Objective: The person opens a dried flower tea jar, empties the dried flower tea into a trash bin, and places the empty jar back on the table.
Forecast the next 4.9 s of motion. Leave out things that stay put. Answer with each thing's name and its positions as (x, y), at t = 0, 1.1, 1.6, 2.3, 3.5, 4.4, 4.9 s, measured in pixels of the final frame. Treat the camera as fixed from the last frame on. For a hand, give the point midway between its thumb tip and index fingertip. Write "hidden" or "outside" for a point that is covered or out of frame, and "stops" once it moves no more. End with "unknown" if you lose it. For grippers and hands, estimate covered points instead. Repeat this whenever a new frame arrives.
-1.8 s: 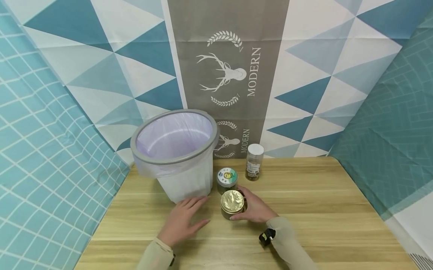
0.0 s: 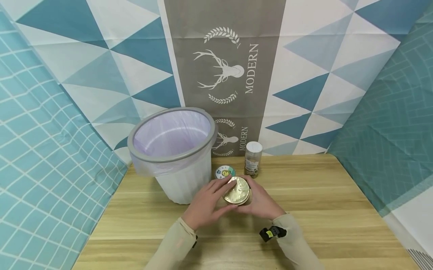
short clear jar of dried flower tea: (238, 195) (245, 194) (245, 193) (244, 191) stops
left hand: (233, 195) (240, 186) (238, 186) (238, 183) (239, 178) (240, 184) (240, 184)

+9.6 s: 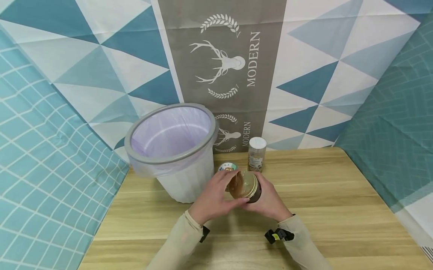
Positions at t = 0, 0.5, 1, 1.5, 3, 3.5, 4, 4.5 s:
short clear jar of dried flower tea: (250, 189) (250, 189) (249, 189) (251, 189) (263, 185) stops
gold metal jar lid: (244, 185) (244, 184) (243, 186) (240, 182) (209, 197) (203, 209) (199, 216) (198, 218)
left hand: (240, 186) (236, 186) (243, 185) (242, 180) (208, 199) (199, 211) (195, 215) (194, 219)
right hand: (239, 190) (239, 189) (238, 191) (237, 189) (254, 185) (258, 185) stops

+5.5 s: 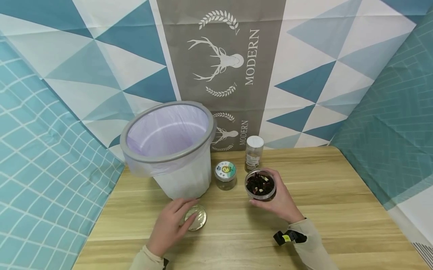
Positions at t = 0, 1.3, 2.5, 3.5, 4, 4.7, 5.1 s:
short clear jar of dried flower tea: (260, 185) (253, 150) (192, 112) (191, 119) (190, 120) stops
left hand: (193, 208) (118, 138) (126, 139) stops
right hand: (254, 186) (244, 149) (184, 110) (182, 118) stops

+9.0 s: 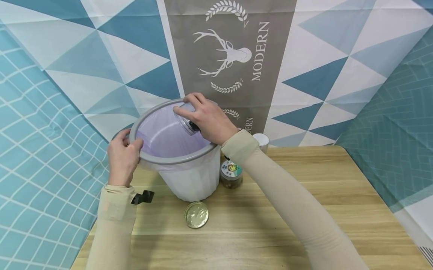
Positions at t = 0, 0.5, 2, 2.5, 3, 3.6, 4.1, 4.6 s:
short clear jar of dried flower tea: (189, 119) (187, 118) (186, 119) (185, 119) (185, 119) (183, 119) (180, 121) (179, 121)
right hand: (182, 110) (180, 110) (177, 112) (176, 111) (177, 112) (174, 113) (172, 116) (170, 120)

